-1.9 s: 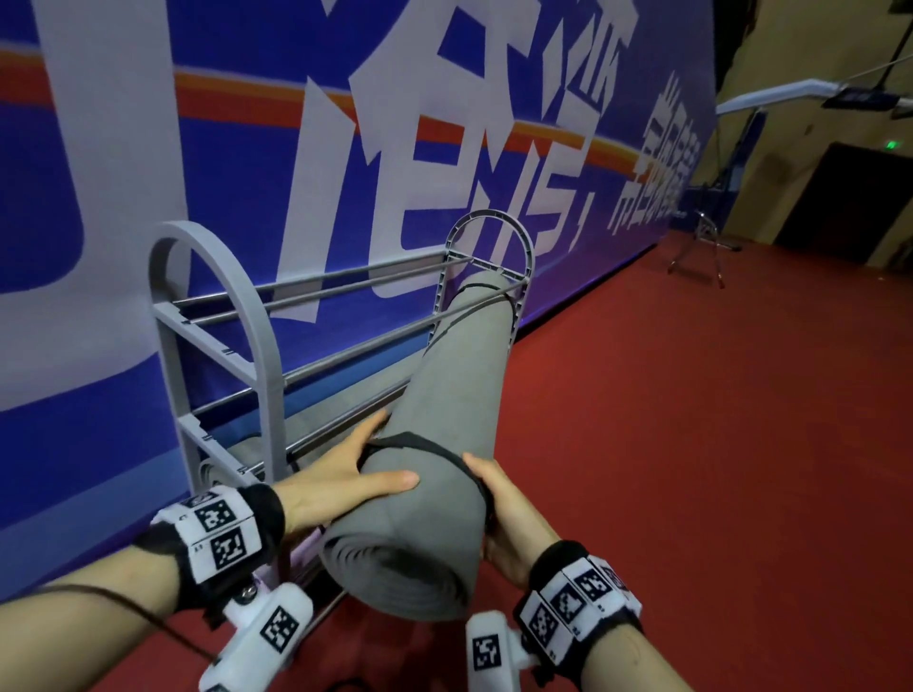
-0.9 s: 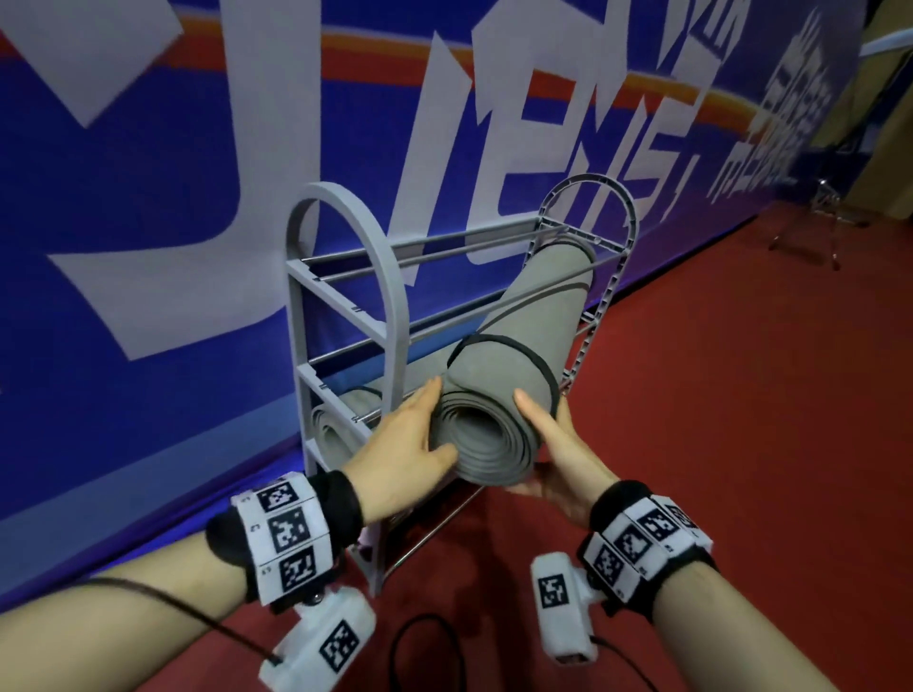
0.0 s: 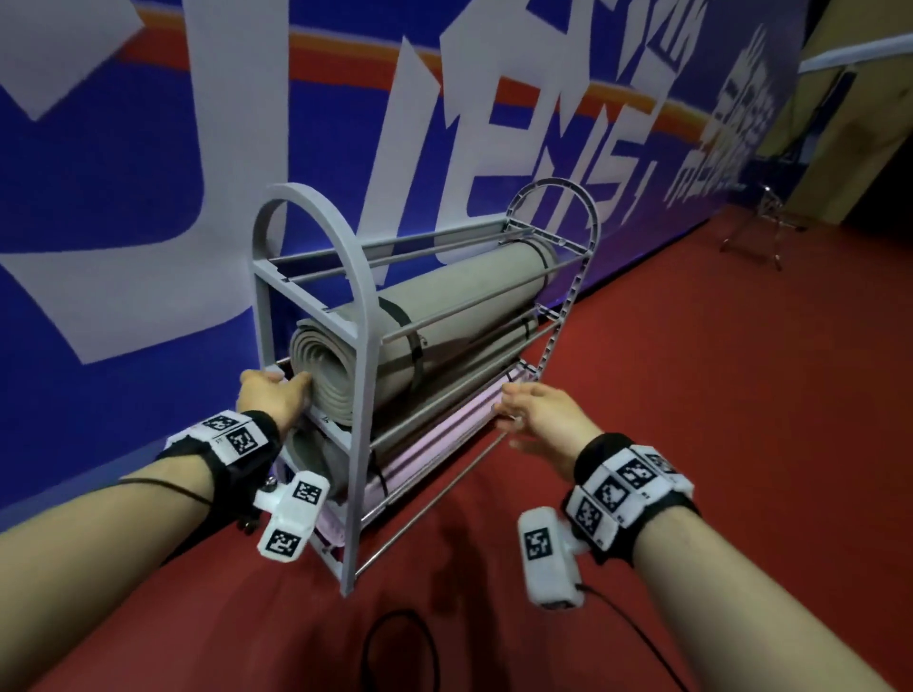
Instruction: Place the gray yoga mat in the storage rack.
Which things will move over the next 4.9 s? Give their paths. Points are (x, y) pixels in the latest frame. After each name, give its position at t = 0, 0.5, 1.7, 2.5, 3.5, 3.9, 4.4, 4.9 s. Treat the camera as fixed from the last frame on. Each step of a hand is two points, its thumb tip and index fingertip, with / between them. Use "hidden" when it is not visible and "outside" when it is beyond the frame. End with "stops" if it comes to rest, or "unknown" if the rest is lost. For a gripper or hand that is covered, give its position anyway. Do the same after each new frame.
rolled gray yoga mat with black straps: (435, 311) (421, 293) stops
left hand: (310, 373)/(296, 394) (454, 461)/(469, 475) outside outside (595, 625)/(595, 632) outside (667, 609)/(619, 566) (671, 569)/(646, 574)
right hand: (505, 405)/(499, 392) outside unknown

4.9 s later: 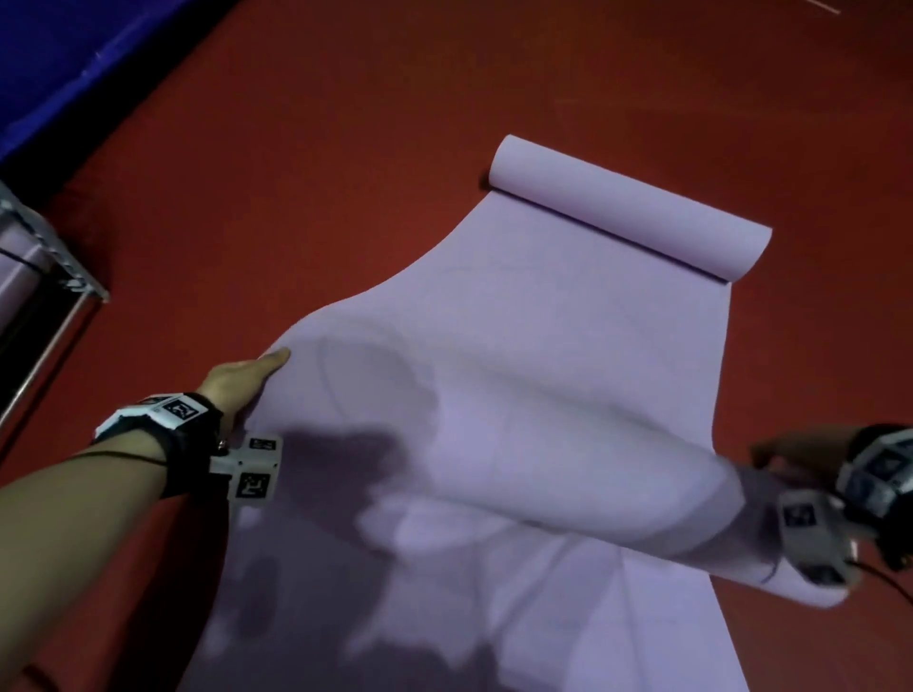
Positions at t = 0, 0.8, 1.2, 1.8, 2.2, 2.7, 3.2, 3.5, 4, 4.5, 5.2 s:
light purple yoga mat: (521, 421) (423, 378) (411, 368) (417, 351) (396, 337) (378, 372) (382, 373) (390, 376) (391, 372) (389, 365) (388, 373)
left hand: (290, 355)/(281, 376) (193, 365)/(175, 373) (276, 433)/(236, 411) (283, 531)/(254, 539) (203, 412)/(192, 398) (259, 556)/(270, 547) (389, 684)/(388, 658) (380, 637)/(383, 624) outside/(388, 639) outside/(375, 618) outside/(388, 667)
right hand: (754, 491)/(772, 490) (605, 288)/(641, 257) (559, 459)/(581, 428) (564, 514)/(579, 517) (528, 517)/(537, 509) (421, 623)/(432, 608) (448, 650)/(438, 670) (428, 637)/(421, 617) outside/(426, 631) outside/(425, 656) (432, 676)/(420, 663)

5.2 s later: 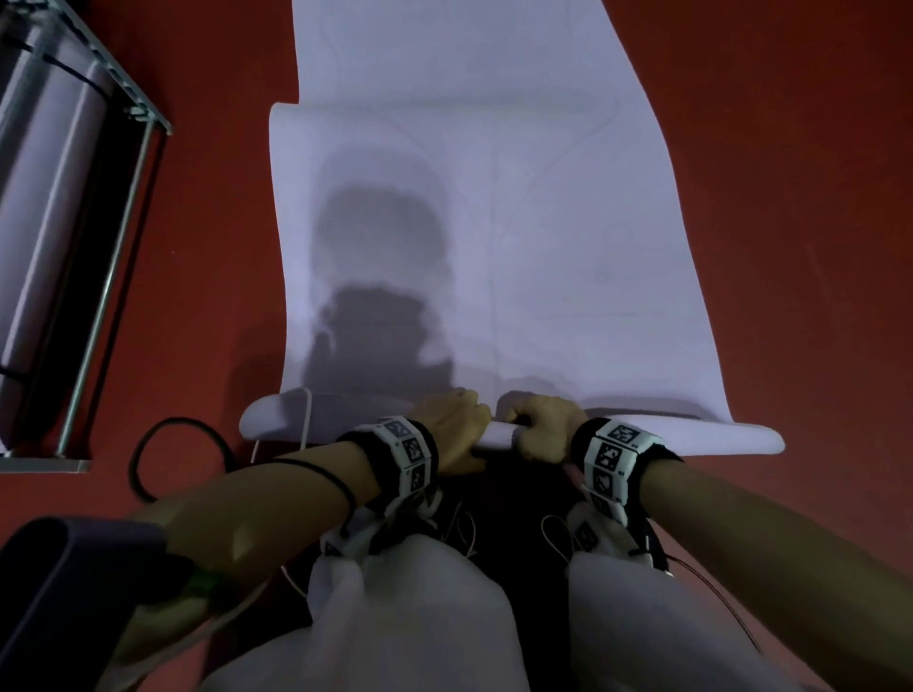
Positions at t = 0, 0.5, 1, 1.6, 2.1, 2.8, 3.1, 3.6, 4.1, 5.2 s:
light purple yoga mat: (478, 157) (468, 160) (472, 163) (461, 171) (459, 167) (458, 140) (464, 152) (455, 156) (435, 123) (439, 111)
left hand: (488, 453)/(477, 430) (482, 448)/(467, 439) (472, 451)/(476, 406) (464, 451)/(463, 433) (470, 443)/(456, 407) (472, 422)/(462, 401) (419, 451)/(433, 396) (431, 433)/(443, 388) (430, 432)/(449, 383) (408, 425)/(418, 371)
right hand: (515, 435)/(504, 426) (509, 455)/(509, 411) (503, 434)/(508, 426) (527, 437)/(510, 396) (520, 423)/(502, 408) (521, 413)/(512, 387) (526, 415)/(521, 391) (523, 423)/(512, 356) (551, 463)/(526, 383) (520, 405)/(505, 363)

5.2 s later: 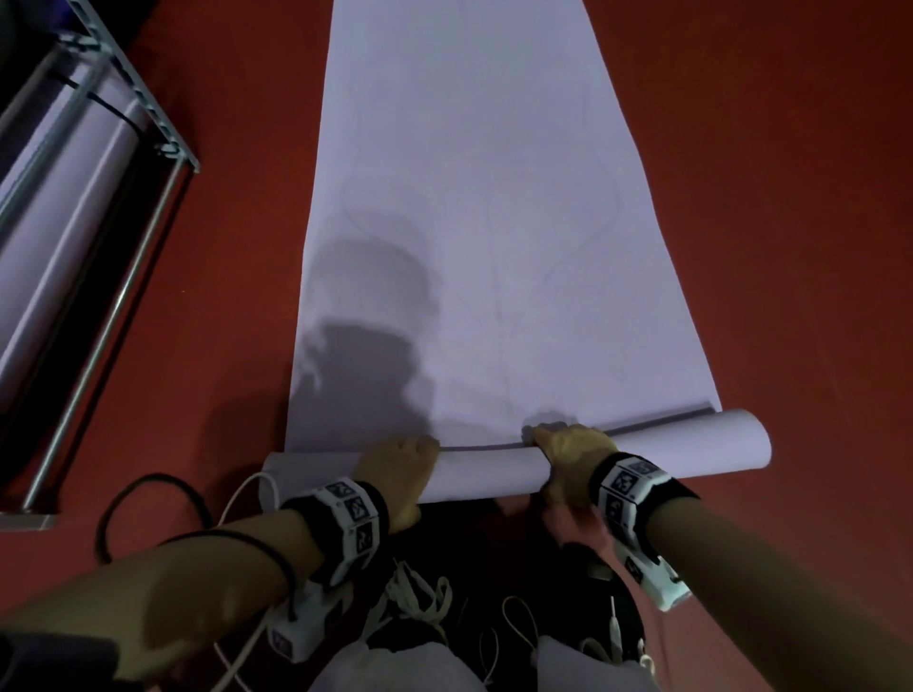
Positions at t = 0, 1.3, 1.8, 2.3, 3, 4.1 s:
light purple yoga mat: (482, 193) (486, 170) (485, 164) (491, 177) (480, 171) (484, 181)
left hand: (415, 502)/(429, 441) (393, 508)/(424, 421) (400, 443)/(443, 378) (399, 461)/(439, 407) (398, 497)/(420, 434) (409, 414)/(419, 387)
right hand: (535, 488)/(520, 440) (535, 436)/(540, 399) (541, 441)/(536, 375) (546, 454)/(525, 401) (539, 456)/(539, 381) (531, 467)/(536, 386)

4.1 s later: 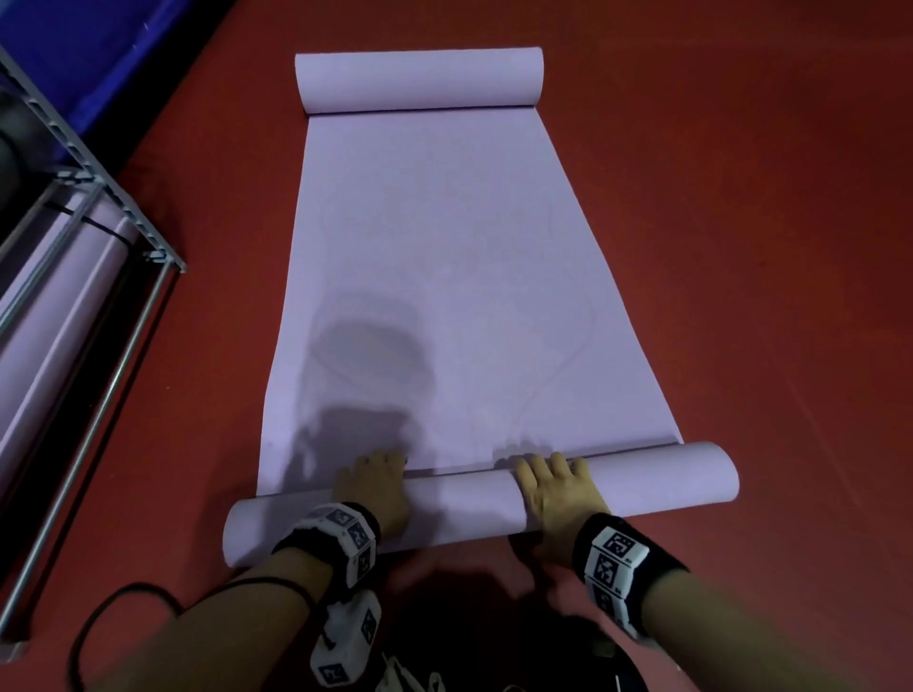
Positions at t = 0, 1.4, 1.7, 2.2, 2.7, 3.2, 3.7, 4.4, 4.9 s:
light purple yoga mat: (445, 264) (452, 267) (453, 263) (456, 297) (457, 287) (452, 281) (456, 302) (458, 289) (454, 293)
left hand: (392, 493)/(401, 463) (379, 520)/(392, 473) (357, 552)/(393, 461) (363, 549)/(418, 490) (379, 497)/(389, 472) (378, 517)/(400, 445) (366, 543)/(406, 481) (373, 527)/(379, 433) (352, 516)/(389, 440)
right hand: (519, 536)/(516, 451) (495, 509)/(510, 442) (502, 509)/(506, 432) (516, 548)/(532, 488) (486, 522)/(511, 454) (508, 519)/(509, 432) (511, 537)/(518, 460) (496, 471)/(518, 419) (530, 495)/(536, 430)

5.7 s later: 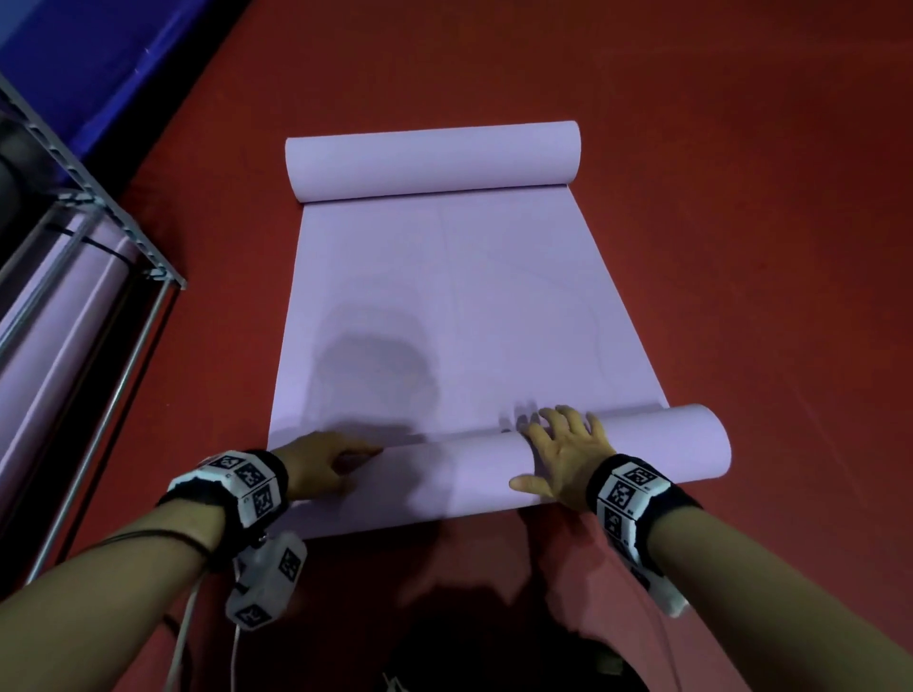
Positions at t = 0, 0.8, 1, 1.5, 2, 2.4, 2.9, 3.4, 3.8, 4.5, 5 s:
light purple yoga mat: (456, 311) (460, 334) (461, 340) (457, 322) (457, 320) (466, 354) (466, 340) (464, 337) (472, 371) (477, 366) (474, 355)
left hand: (353, 481)/(383, 441) (357, 558)/(391, 493) (356, 555)/(394, 493) (370, 471)/(373, 440) (364, 512)/(373, 436) (345, 564)/(380, 492) (362, 493)/(360, 438) (347, 520)/(365, 428) (332, 562)/(368, 493) (327, 451)/(334, 444) (380, 532)/(390, 426)
right hand: (511, 477)/(526, 418) (530, 539)/(541, 460) (518, 539)/(538, 452) (520, 493)/(539, 410) (541, 483)/(534, 415) (554, 523)/(549, 448) (528, 518)/(527, 419) (525, 492)/(521, 421) (537, 532)/(547, 454) (504, 488)/(532, 423) (509, 449)/(537, 403)

